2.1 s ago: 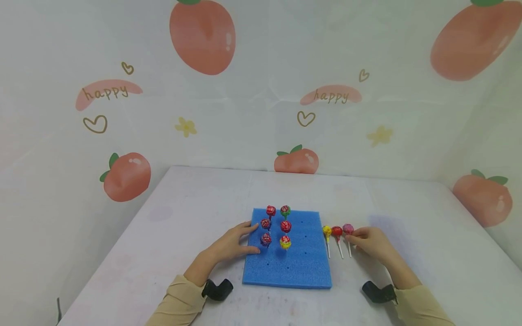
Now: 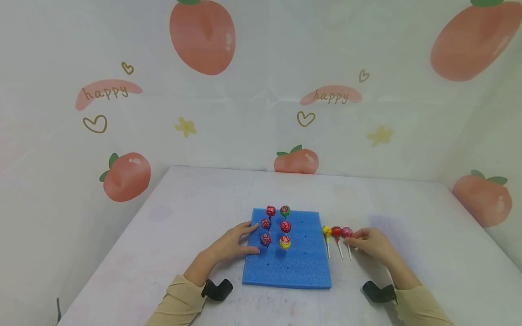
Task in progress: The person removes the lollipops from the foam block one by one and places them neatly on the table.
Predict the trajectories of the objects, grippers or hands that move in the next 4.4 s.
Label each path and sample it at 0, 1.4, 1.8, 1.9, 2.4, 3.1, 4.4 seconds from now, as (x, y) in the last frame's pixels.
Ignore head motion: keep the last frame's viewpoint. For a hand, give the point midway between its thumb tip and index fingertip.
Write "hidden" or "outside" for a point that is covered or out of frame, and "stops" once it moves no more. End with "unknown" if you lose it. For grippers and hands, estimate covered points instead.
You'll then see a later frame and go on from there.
right hand: (348, 244) (318, 237) (302, 241) (298, 242) (286, 247) (281, 250) (282, 250)

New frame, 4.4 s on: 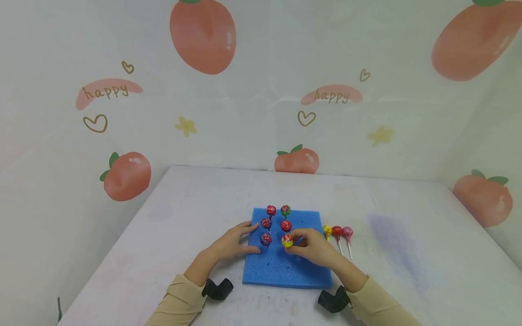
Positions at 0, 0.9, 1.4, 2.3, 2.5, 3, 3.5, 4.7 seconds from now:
yellow lollipop: (287, 241) (290, 237) (294, 234) (304, 231) (305, 231) (311, 230) (316, 229) (329, 227)
right hand: (283, 249) (284, 245) (288, 243) (298, 240) (300, 239) (306, 239) (311, 238) (325, 238)

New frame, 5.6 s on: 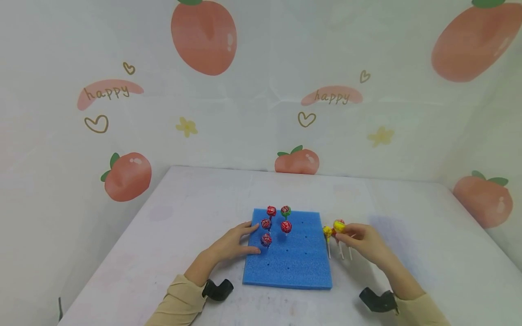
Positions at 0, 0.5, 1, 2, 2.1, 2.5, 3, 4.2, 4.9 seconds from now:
yellow lollipop: (339, 226) (342, 226) (346, 225) (352, 224) (353, 224) (355, 225) (358, 227) (359, 233) (358, 233)
right hand: (336, 238) (341, 238) (344, 237) (351, 236) (352, 236) (354, 235) (357, 239) (360, 245) (360, 245)

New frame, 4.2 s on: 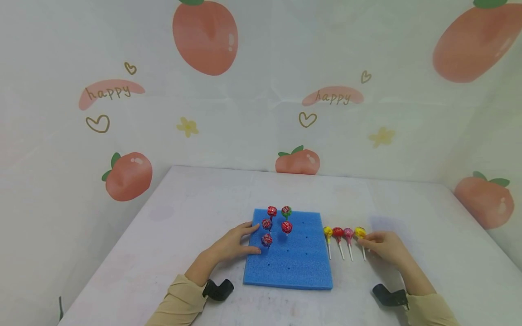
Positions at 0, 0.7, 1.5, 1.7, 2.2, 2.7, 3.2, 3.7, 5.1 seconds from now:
right hand: (361, 245) (361, 246) (360, 246) (360, 246) (362, 245) (364, 241) (353, 235) (340, 232) (296, 232)

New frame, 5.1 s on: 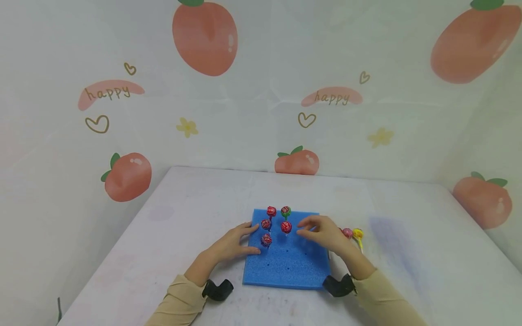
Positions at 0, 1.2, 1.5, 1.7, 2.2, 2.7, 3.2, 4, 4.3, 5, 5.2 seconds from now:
red lollipop: (286, 227) (286, 228) (285, 228) (286, 228) (286, 228) (287, 227) (289, 225) (298, 222) (303, 223) (311, 223) (314, 223)
right hand: (296, 232) (284, 235) (282, 236) (283, 237) (282, 235) (283, 233) (284, 232) (294, 230) (298, 230) (307, 231) (309, 231)

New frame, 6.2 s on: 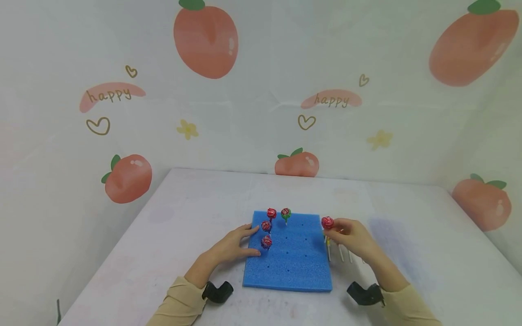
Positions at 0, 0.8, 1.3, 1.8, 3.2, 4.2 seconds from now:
red lollipop: (327, 223) (339, 222) (349, 223) (357, 223) (370, 227) (371, 231)
right hand: (323, 232) (335, 233) (344, 233) (354, 233) (368, 235) (370, 242)

